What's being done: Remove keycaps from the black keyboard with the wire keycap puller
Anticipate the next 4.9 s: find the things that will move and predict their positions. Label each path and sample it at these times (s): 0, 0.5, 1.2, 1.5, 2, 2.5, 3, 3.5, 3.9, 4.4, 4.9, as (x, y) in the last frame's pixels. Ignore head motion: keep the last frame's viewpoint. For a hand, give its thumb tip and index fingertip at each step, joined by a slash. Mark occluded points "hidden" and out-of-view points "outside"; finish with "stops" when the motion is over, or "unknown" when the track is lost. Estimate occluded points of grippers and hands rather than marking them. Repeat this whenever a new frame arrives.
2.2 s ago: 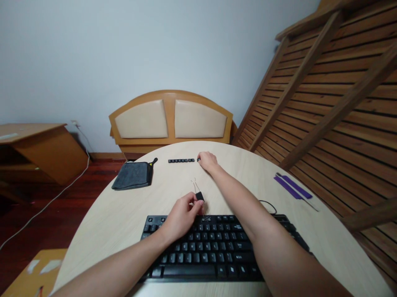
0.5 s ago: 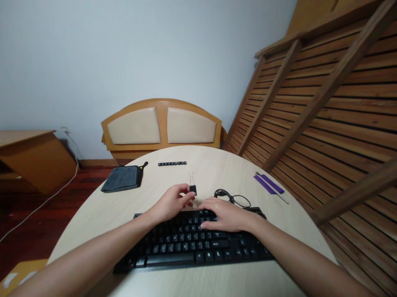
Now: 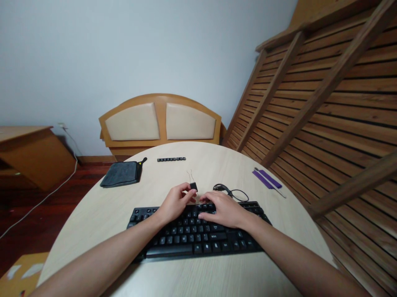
wire keycap puller with black handle: (194, 186) (192, 187) (197, 193) (197, 194) (193, 189) stops
black keycap: hidden hidden hidden hidden hidden (198, 203) (197, 204) (201, 171) (190, 154) (188, 157) (186, 156)
left hand: (197, 191)/(194, 197) (197, 191)/(193, 197) (200, 197)/(197, 203) (200, 199)/(196, 204) (199, 193)/(192, 198) (198, 193)/(193, 199) stops
right hand: (200, 216)/(200, 203) (200, 215)/(200, 206) (201, 215)/(200, 206) (201, 209)/(200, 207) (200, 207)/(198, 205) (201, 209)/(197, 201) (200, 208)/(197, 206) (202, 174)/(200, 171) (193, 156)/(191, 154) (192, 158)/(189, 157) (190, 159)/(188, 156)

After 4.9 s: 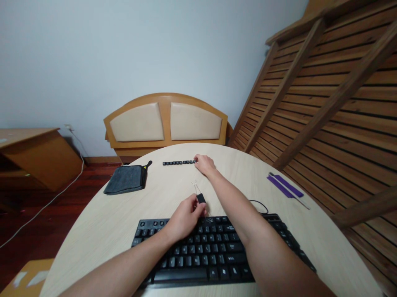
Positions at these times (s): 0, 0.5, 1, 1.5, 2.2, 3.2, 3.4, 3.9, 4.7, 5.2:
wire keycap puller with black handle: (201, 199) (201, 198) (205, 199) (206, 203) (201, 198) (207, 205) (205, 204) (201, 197) stops
black keyboard: (215, 249) (215, 249) (215, 249) (214, 251) (202, 250) stops
black keycap: hidden hidden hidden hidden hidden hidden hidden (208, 216) (209, 220) (208, 175)
left hand: (207, 203)/(204, 208) (207, 204)/(205, 209) (212, 206)/(210, 210) (212, 209)/(209, 213) (208, 204)/(206, 209) (211, 212)/(206, 218) (211, 210)/(205, 215) (208, 203)/(201, 207) stops
right hand: (197, 163)/(195, 160) (200, 166)/(197, 158) (218, 204)/(214, 201) (229, 252)/(219, 220) (216, 252)/(212, 221) (213, 226)/(211, 221) (211, 225)/(210, 221) (208, 221)/(208, 208) (209, 222)/(205, 220) (210, 178)/(206, 175)

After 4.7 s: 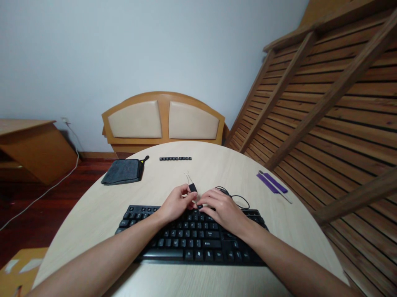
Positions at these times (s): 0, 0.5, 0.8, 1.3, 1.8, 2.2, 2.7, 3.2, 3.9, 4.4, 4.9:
wire keycap puller with black handle: (192, 188) (193, 189) (195, 190) (195, 190) (195, 191) (195, 191) (195, 190) (195, 190) (197, 195) (196, 194) (200, 202)
black keycap: (200, 206) (201, 168) (198, 154) (196, 157) stops
left hand: (200, 193)/(194, 198) (199, 194)/(195, 198) (199, 195)/(196, 200) (199, 195)/(196, 201) (199, 195)/(196, 201) (199, 195)/(197, 200) (199, 195)/(197, 200) (201, 196)/(198, 200) (200, 201)/(199, 205) (202, 200)/(200, 206) (203, 208)/(199, 214)
right hand: (200, 209)/(196, 208) (203, 172)/(200, 169) (201, 156)/(198, 154) (198, 159)/(196, 158) (196, 159)/(194, 156) (196, 160)/(194, 156) (205, 174)/(202, 173) (220, 207)/(210, 191) (215, 208)/(207, 197) (208, 223)/(202, 205) (207, 224)/(203, 213)

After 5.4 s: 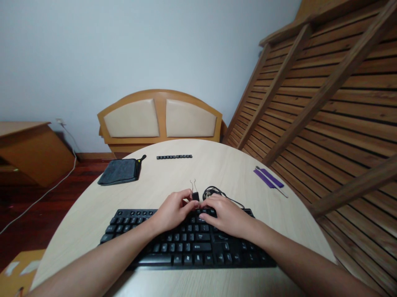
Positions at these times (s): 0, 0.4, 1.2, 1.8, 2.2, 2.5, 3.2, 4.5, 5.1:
black keycap: hidden hidden (198, 207) (197, 207) (197, 210) (201, 195) (198, 154) (193, 154) (193, 155)
right hand: (201, 216)/(199, 211) (197, 213)/(194, 203) (199, 211)/(198, 206) (198, 210)/(195, 207) (197, 212)/(196, 210) (201, 193)/(199, 194) (198, 157)/(196, 155) (193, 158)/(191, 153) (193, 158)/(190, 154)

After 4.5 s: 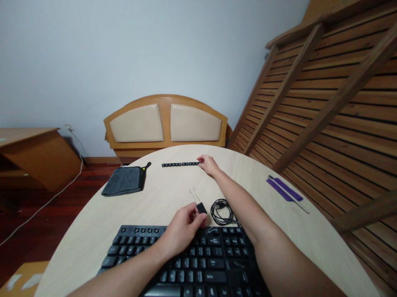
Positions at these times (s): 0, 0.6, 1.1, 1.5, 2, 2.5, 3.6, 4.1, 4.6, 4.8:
wire keycap puller with black handle: (201, 209) (201, 209) (201, 208) (203, 209) (205, 210) (206, 213) (209, 218) (205, 212) (203, 210) (202, 207)
left hand: (207, 214)/(204, 221) (207, 213)/(205, 221) (208, 213)/(204, 221) (208, 213)/(206, 221) (211, 217)/(208, 224) (211, 220)/(208, 225) (212, 225)/(207, 231) (209, 218)/(205, 225) (209, 216)/(204, 222) (208, 213)/(203, 221)
right hand: (199, 165)/(197, 160) (199, 165)/(196, 161) (199, 166)/(196, 161) (204, 170)/(201, 160) (223, 229)/(215, 216) (225, 271)/(210, 229) (216, 257)/(211, 226) (212, 234)/(210, 227) (211, 232)/(205, 224) (211, 231)/(205, 221)

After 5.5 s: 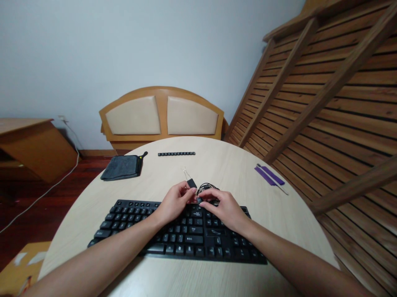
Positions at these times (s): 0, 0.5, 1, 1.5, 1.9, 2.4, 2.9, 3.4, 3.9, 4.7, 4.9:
wire keycap puller with black handle: (192, 184) (193, 185) (191, 185) (193, 186) (194, 189) (194, 189) (194, 188) (196, 189) (203, 187) (205, 189) (207, 195)
black keycap: (199, 200) (199, 202) (197, 204) (207, 162) (203, 153) (199, 153) stops
left hand: (198, 188)/(193, 196) (198, 191)/(194, 199) (198, 189)/(193, 196) (198, 191)/(195, 198) (198, 192)/(196, 200) (198, 192)/(196, 200) (198, 192)/(195, 200) (200, 193)/(198, 202) (206, 193)/(203, 200) (209, 196)/(204, 202) (210, 201)/(206, 206)
right hand: (201, 203)/(198, 197) (200, 207)/(198, 203) (201, 207)/(196, 205) (208, 165)/(206, 163) (204, 154)/(202, 153) (200, 155)/(198, 153) (199, 155)/(198, 153) (208, 162)/(209, 155) (215, 194)/(213, 194) (213, 209)/(210, 207) (213, 209)/(211, 208)

